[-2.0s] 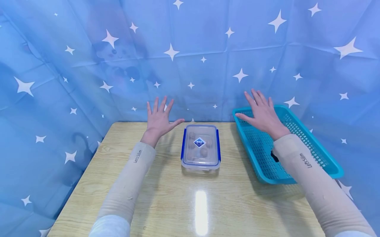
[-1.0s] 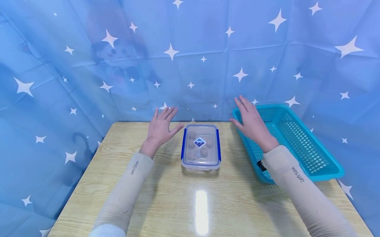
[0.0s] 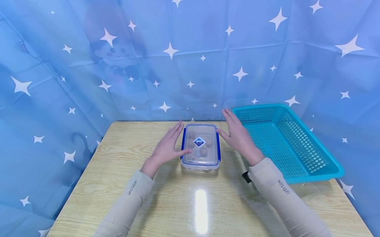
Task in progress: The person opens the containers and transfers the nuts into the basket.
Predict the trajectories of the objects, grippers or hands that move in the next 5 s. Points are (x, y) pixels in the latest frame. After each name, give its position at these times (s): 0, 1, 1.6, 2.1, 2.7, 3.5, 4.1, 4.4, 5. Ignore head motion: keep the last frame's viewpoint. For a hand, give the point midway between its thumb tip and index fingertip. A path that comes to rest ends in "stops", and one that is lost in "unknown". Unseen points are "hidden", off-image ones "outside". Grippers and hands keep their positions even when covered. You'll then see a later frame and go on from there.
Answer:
left hand: (192, 138) (193, 150) stops

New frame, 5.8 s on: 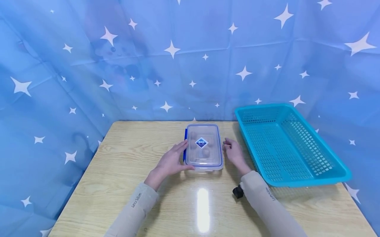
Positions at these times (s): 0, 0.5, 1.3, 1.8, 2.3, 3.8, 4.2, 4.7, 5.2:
right hand: (230, 141) (225, 142) (219, 152) (218, 152) unknown

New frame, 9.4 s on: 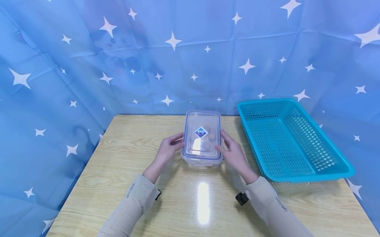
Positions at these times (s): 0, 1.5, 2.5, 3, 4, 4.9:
clear plastic lid with blue rim: (202, 135) (203, 120) (204, 125) (204, 127) (198, 125) (186, 128)
left hand: (189, 139) (185, 128) (184, 125) (187, 126) (184, 129) (171, 135)
right hand: (223, 137) (228, 125) (229, 127) (231, 128) (224, 130) (210, 138)

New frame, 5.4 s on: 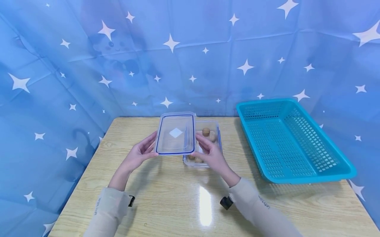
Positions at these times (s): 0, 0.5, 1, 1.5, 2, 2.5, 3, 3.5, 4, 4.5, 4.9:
clear plastic lid with blue rim: (176, 134) (168, 138) (161, 143) (157, 150) stops
left hand: (162, 143) (153, 149) (146, 157) (143, 166) (148, 164) (146, 151) (158, 143) (182, 143) (194, 149) stops
right hand: (199, 144) (189, 147) (179, 154) (171, 159) (170, 156) (165, 157) (173, 147) (189, 142) (197, 144) (196, 148) (197, 153)

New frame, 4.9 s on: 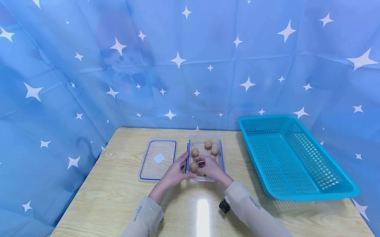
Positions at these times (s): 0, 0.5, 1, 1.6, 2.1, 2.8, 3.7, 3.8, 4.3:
light brown walnut: (202, 173) hidden hidden hidden (195, 161) (218, 139) (257, 121) (260, 122) (263, 130)
right hand: (200, 165) (200, 169) (197, 173) (198, 173) (199, 168) (223, 137) (263, 120) (265, 119) (269, 127)

